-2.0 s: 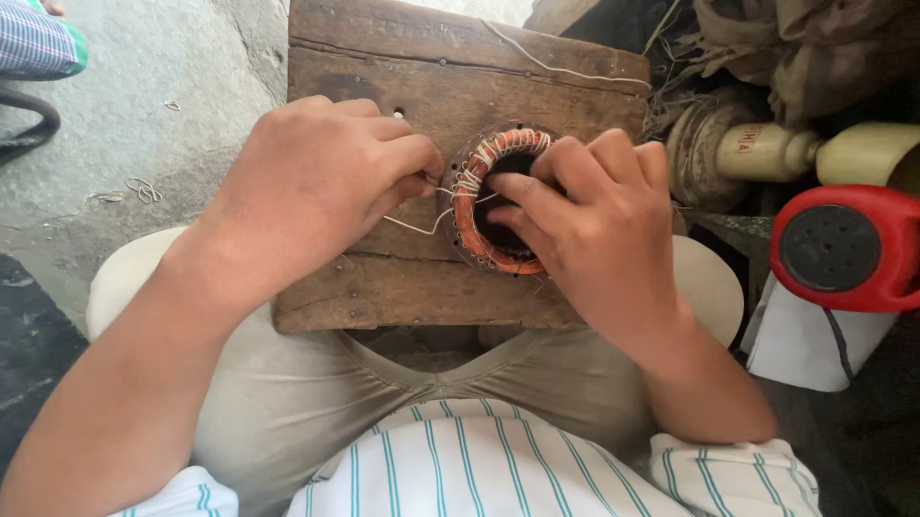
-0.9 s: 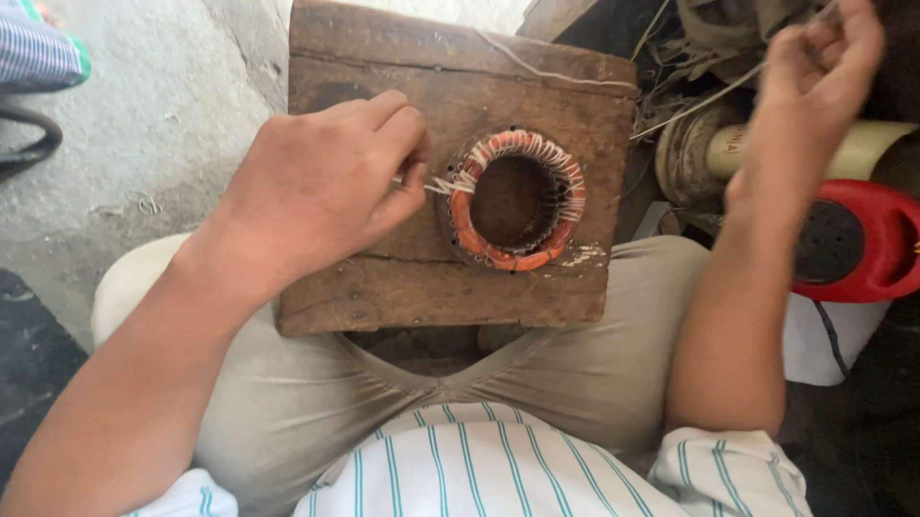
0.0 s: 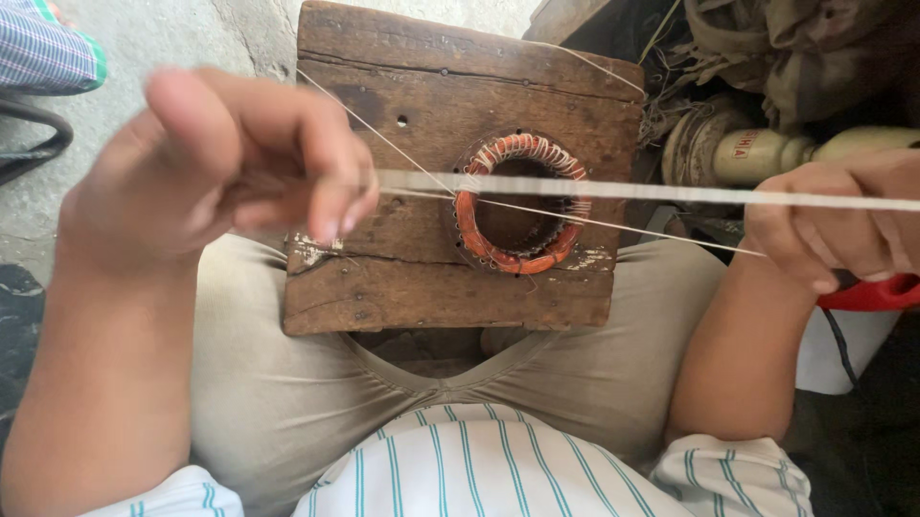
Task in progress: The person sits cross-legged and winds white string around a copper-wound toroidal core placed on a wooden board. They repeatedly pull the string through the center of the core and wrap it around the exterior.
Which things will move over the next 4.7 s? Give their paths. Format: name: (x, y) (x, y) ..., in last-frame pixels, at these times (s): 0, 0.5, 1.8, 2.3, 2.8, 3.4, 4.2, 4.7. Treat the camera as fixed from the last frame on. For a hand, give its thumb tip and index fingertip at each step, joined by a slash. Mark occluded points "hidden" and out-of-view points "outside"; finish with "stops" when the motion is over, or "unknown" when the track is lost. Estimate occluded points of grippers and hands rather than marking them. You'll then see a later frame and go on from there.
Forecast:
white string: (575, 190) (611, 166) (490, 97) (440, 133) (623, 186) (502, 214) (453, 216) (568, 178)
left hand: (179, 83)/(321, 210) outside (278, 32)/(275, 26) unknown
right hand: outside (784, 85)/(800, 39) (696, 143)/(704, 109) (641, 180)/(587, 123) (913, 76)/(917, 31) (535, 244)/(559, 210) (540, 235)/(555, 219) (796, 98)/(887, 72)

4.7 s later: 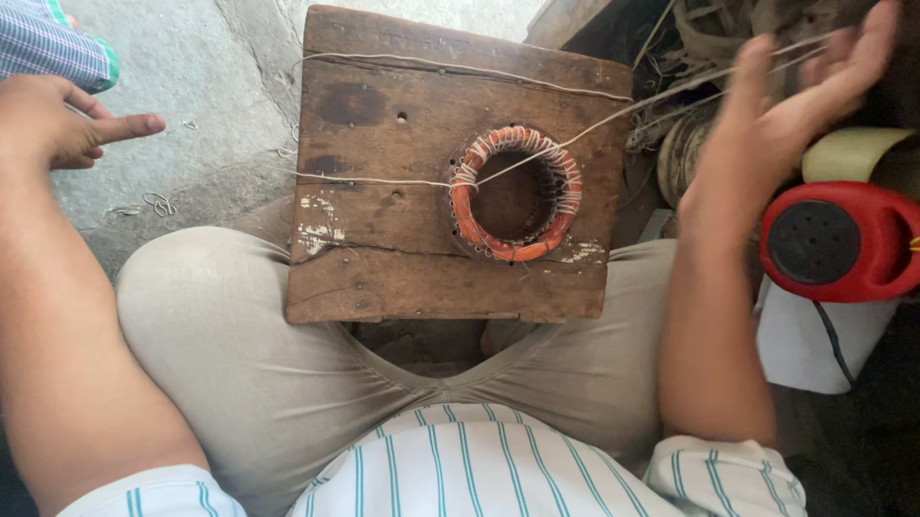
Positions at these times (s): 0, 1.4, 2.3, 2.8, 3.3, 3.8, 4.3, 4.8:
white string: (553, 148) (453, 149) (453, 149) (454, 158) (545, 152) (493, 173) (548, 141) (482, 153)
left hand: (184, 130)/(112, 117) (427, 134)/(419, 116) (431, 151)/(425, 118) (456, 150)/(445, 186) outside/(91, 42) (313, 65)/(285, 9) (416, 152)/(403, 130) (405, 137)/(397, 115)
right hand: (762, 68)/(844, 43) (542, 123)/(558, 92) (498, 162)/(499, 146) (466, 179)/(478, 145) (872, 73)/(834, 57) (531, 162)/(536, 138) (800, 30)/(813, 13) (548, 150)/(556, 137)

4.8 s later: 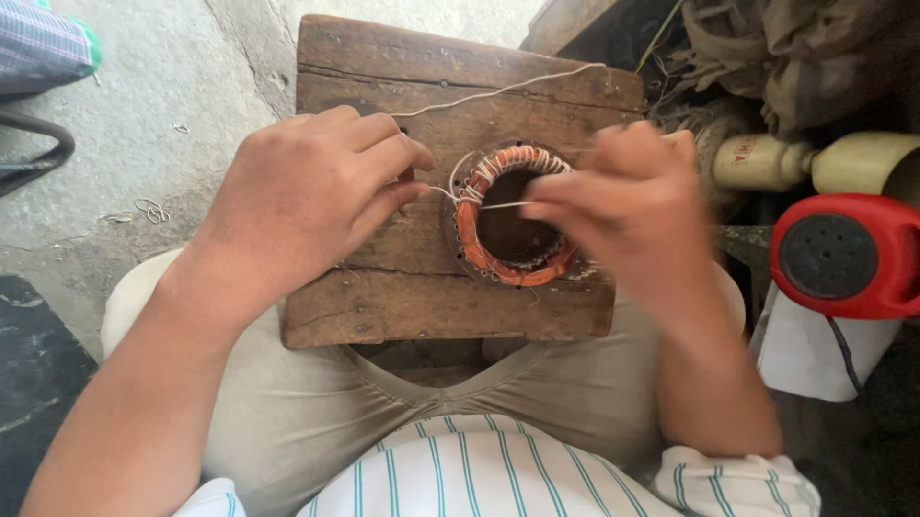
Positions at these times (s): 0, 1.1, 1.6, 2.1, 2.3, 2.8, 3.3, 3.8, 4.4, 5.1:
white string: (496, 205) (555, 186) (556, 182) (471, 200) (470, 198) (453, 201) (458, 244) (567, 199) (499, 215) (468, 206)
left hand: (415, 192)/(406, 169) (413, 198)/(401, 174) (407, 197)/(390, 174) (453, 215)/(444, 201) (445, 206)/(441, 193) (442, 185)/(423, 163) (446, 209)/(424, 256) outside/(87, 75) (344, 152)/(312, 105) (428, 209)/(408, 188)
right hand: (565, 199)/(574, 185) (710, 112)/(733, 81) (700, 156)/(700, 142) (596, 167)/(653, 98) (525, 192)/(543, 143) (526, 205)/(535, 178) (472, 277)/(487, 225) (903, 113)/(868, 98) (527, 231)/(541, 211) (533, 222)/(552, 198)

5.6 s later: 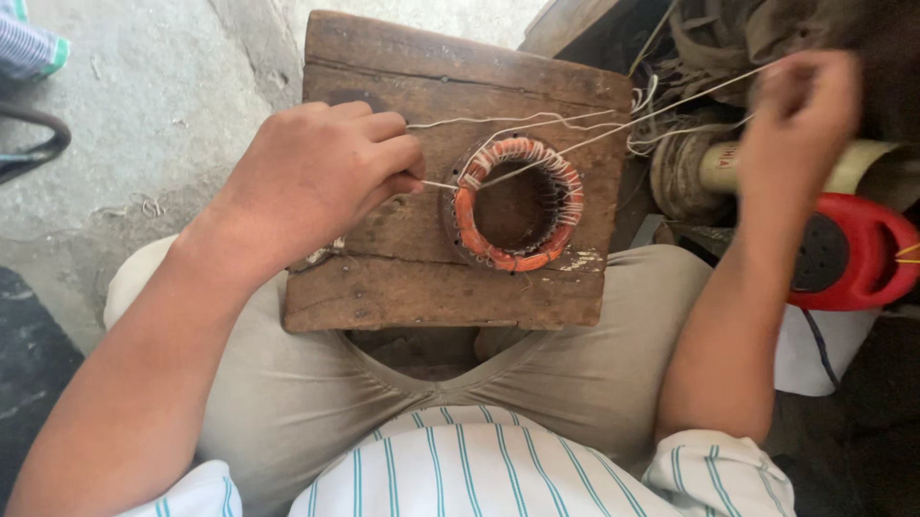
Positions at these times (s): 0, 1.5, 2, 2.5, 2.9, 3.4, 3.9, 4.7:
white string: (561, 152) (520, 176) (579, 154) (555, 122) (499, 167) (482, 186) (496, 190) (538, 213)
left hand: (414, 186)/(395, 169) (417, 183)/(403, 165) (431, 186)/(421, 153) (478, 172)/(480, 159) (484, 175)/(479, 153) (479, 196)/(458, 167) (492, 203)/(474, 187) outside/(222, 162)
right hand: (765, 66)/(780, 63) (592, 166)/(600, 152) (653, 114)/(660, 103) (634, 116)/(659, 64) (519, 198)/(520, 176) (534, 189)/(533, 174) (507, 214)/(517, 183) (872, 298)/(790, 310)

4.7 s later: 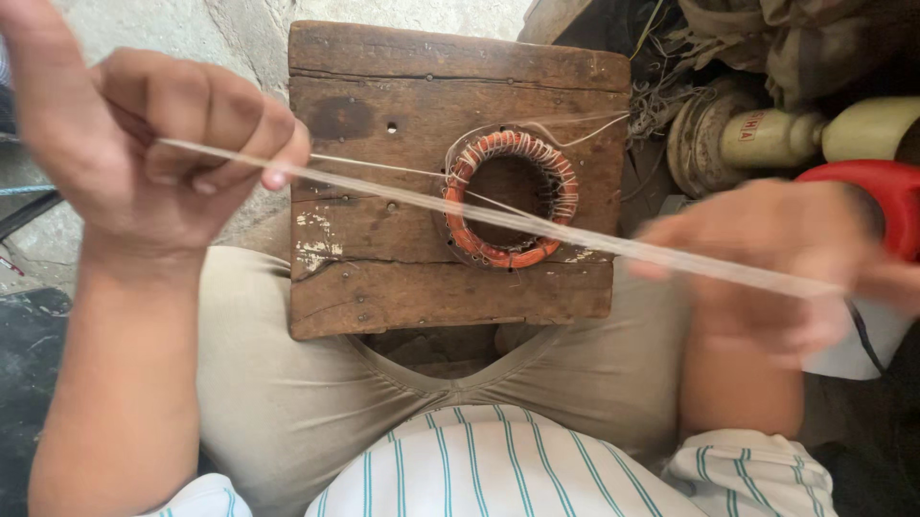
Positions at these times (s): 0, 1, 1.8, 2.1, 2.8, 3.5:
white string: (489, 215) (478, 186) (438, 210) (526, 154) (431, 202) (430, 230)
left hand: (44, 3)/(184, 182) (426, 191)/(425, 145) (387, 205)/(370, 186) (361, 196)/(346, 179) (375, 189)/(354, 175) (375, 220)/(352, 204)
right hand: (862, 289)/(777, 304) (537, 186)/(548, 172) (484, 214)/(482, 206) (753, 73)/(743, 63) (487, 234)/(482, 212) (534, 254)/(540, 240)

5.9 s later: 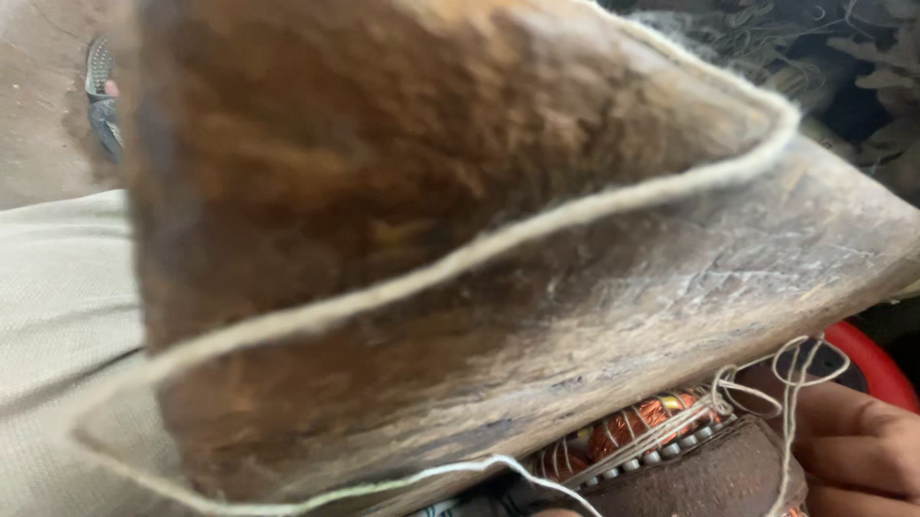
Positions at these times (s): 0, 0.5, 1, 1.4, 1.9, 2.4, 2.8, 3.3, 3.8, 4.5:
white string: (460, 261) (395, 209) (442, 417) (738, 482) outside outside (755, 505) outside outside outside
right hand: (786, 435)/(787, 428) (758, 440)/(758, 440) (728, 498)/(736, 496) outside outside outside outside outside outside outside

